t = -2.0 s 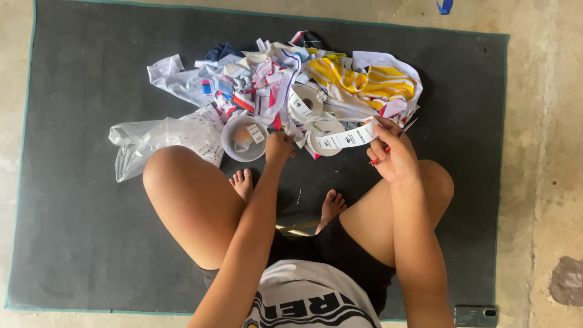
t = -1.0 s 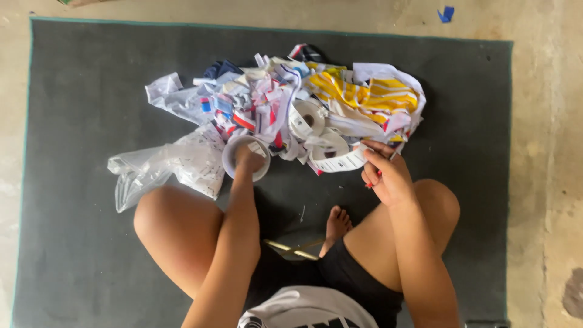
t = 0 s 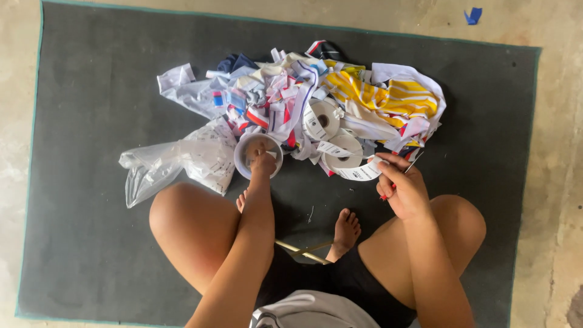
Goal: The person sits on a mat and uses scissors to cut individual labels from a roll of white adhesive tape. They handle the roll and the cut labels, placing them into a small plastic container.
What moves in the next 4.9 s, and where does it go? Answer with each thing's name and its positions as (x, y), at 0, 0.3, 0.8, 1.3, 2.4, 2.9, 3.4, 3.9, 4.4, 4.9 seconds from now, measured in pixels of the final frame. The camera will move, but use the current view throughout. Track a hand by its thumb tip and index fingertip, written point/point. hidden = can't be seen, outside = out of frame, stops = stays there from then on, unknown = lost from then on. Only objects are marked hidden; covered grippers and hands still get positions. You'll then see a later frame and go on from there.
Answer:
red-handled scissors: (402, 176) (403, 173) (404, 175) hidden (385, 185) (382, 187) (378, 188) (374, 190) (386, 176) (388, 168)
long white label strip from a roll: (359, 171) (359, 170) (362, 172) (345, 193) (357, 175) (340, 191) (323, 165) (351, 168) (358, 172) (358, 173)
short white cut label with black logo: (271, 155) (273, 154) hidden hidden (338, 182) (344, 180) (324, 154) (320, 163) hidden hidden
left hand: (274, 161)/(271, 160) (272, 164)/(270, 160) (264, 160)/(268, 154) (323, 193)/(341, 160) (335, 179)/(337, 173) (343, 180)/(344, 174) (323, 156)/(321, 150) (324, 160)/(321, 150) (342, 185)/(344, 178) (351, 187)/(351, 178)
right hand: (379, 164)/(378, 155) (380, 160)/(377, 149) (383, 158)/(389, 143) (355, 187)/(354, 173) (368, 163)/(365, 154) (378, 160)/(376, 141) (331, 173)/(340, 183) (356, 159)/(361, 167) (368, 155)/(370, 161) (366, 157)/(370, 163)

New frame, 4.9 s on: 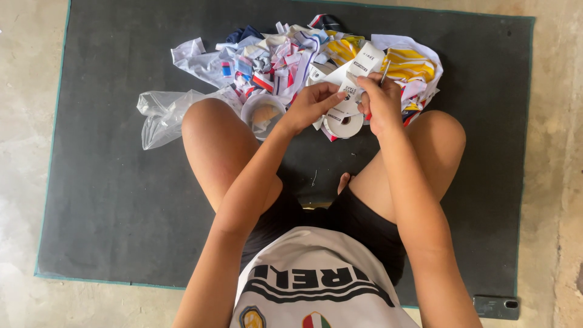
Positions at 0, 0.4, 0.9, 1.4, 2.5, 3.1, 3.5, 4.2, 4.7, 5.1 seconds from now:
red-handled scissors: (380, 87) (378, 89) (376, 93) (386, 89) (393, 88) (385, 92) (387, 91) (366, 98) (366, 99) (378, 102)
long white label strip from a roll: (352, 89) (335, 105) (334, 109) (329, 113) (331, 106) (321, 101) (319, 104) (336, 117) (331, 123) (339, 123)
short white cut label with black logo: hidden hidden hidden (353, 82) (357, 79) (348, 77) (348, 79) (334, 96) (325, 100) (333, 103)
clear plastic bag of labels: (178, 112) (178, 112) (178, 112) (178, 112) (178, 112) (178, 112) (178, 112) (178, 112) (211, 117) (210, 106)
left hand: (344, 95)/(345, 94) (332, 88)/(332, 94) (337, 98)/(340, 93) (339, 99)/(344, 92) (336, 92)/(338, 82) (325, 79)/(326, 68) (326, 82)/(326, 72) (327, 109)/(331, 95) (188, 117)/(177, 107) (212, 88)/(217, 104)
right hand: (359, 77)/(363, 84) (346, 85)/(348, 82) (356, 79)/(360, 79) (368, 75)/(371, 76) (376, 75)/(379, 74) (364, 85)/(368, 85) (366, 85)/(369, 85) (349, 101)/(351, 101) (345, 103)/(347, 103) (354, 103)/(356, 104)

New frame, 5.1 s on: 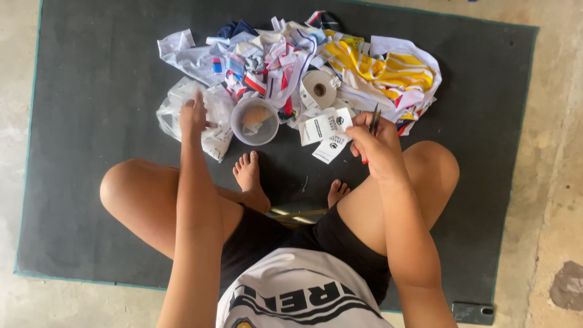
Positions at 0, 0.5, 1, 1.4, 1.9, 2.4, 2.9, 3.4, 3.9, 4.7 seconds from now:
red-handled scissors: (373, 129) (373, 130) (372, 133) (369, 129) (368, 128) (370, 129) (370, 129) (374, 129) (375, 141) (379, 139)
long white label strip from a roll: (331, 148) (339, 138) (341, 141) (332, 140) (349, 174) (353, 155) (353, 152) (356, 153) (358, 162) (359, 164)
short white cut label with black logo: (325, 126) (326, 127) (326, 128) (323, 123) (337, 156) (336, 151) (336, 150) (338, 149) (342, 167) (344, 164)
long white cut label with black logo: hidden hidden hidden hidden (271, 120) (306, 103) (313, 91) (309, 112) (317, 145) (315, 108)
clear plastic bag of labels: (196, 117) (195, 123) (206, 126) (203, 123) (198, 122) stops
left hand: (200, 92)/(205, 107) (214, 133)/(202, 132) (216, 135)/(211, 135) (212, 113)/(211, 116) (274, 106)/(277, 114) (286, 72)/(314, 88) (307, 103)/(311, 66) (306, 116)/(324, 93) (316, 134)/(321, 136) (319, 115)/(321, 107)
right hand: (347, 128)/(350, 129) (350, 130)/(351, 131) (349, 132)/(352, 134) (346, 128)/(348, 129) (353, 140)/(350, 142) (357, 136)/(355, 139) (354, 135)/(354, 135) (358, 136)/(356, 137) (357, 150)/(357, 150) (360, 149)/(360, 149)

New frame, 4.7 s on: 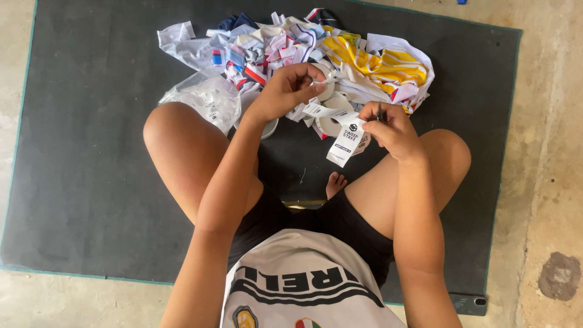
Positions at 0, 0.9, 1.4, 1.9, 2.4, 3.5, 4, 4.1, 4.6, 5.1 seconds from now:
red-handled scissors: (380, 116) (381, 114) (380, 112) (383, 112) (388, 107) (382, 109) (385, 108) stops
long white label strip from a roll: (361, 141) (363, 138) (363, 137) (362, 136) (364, 133) (338, 108) (346, 104) stops
short white cut label with black logo: (346, 142) (347, 141) (346, 141) (346, 136) (346, 125) (344, 86) (348, 83) stops
long white cut label with black logo: (319, 84) (290, 60) (297, 66) (307, 80) (319, 92) (318, 79) stops
left hand: (323, 91)/(325, 83) (294, 62)/(295, 49) (296, 51)/(299, 50) (305, 59)/(308, 61) (323, 76)/(322, 70) (336, 86)/(333, 71) (326, 74)/(334, 73) (325, 73)/(334, 72) (322, 70)/(331, 73) (317, 67)/(329, 73)
right hand: (362, 126)/(361, 126) (365, 123)/(365, 128) (365, 122)/(365, 127) (365, 119)/(365, 124) (368, 111)/(368, 115) (360, 93)/(364, 99) (365, 93)/(368, 97) stops

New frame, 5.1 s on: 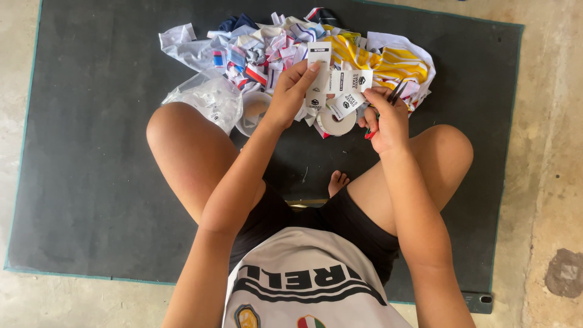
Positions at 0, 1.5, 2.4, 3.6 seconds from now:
red-handled scissors: (388, 105) (392, 104) (373, 105) (384, 106)
long white label strip from a roll: (345, 104) (357, 107) (345, 100) (346, 98)
short white cut label with black logo: (351, 81) (323, 113) (331, 126) hidden
long white cut label with black logo: (317, 75) (312, 84) (325, 95) hidden
clear plastic bag of labels: (205, 99) (205, 99) (205, 99) (198, 111)
left hand: (317, 66)/(329, 72) (324, 91)/(323, 87) (342, 110)/(340, 91) (217, 118)/(216, 112)
right hand: (367, 91)/(372, 94) (369, 92)/(369, 90) (349, 110)/(355, 87) (362, 96)/(366, 85)

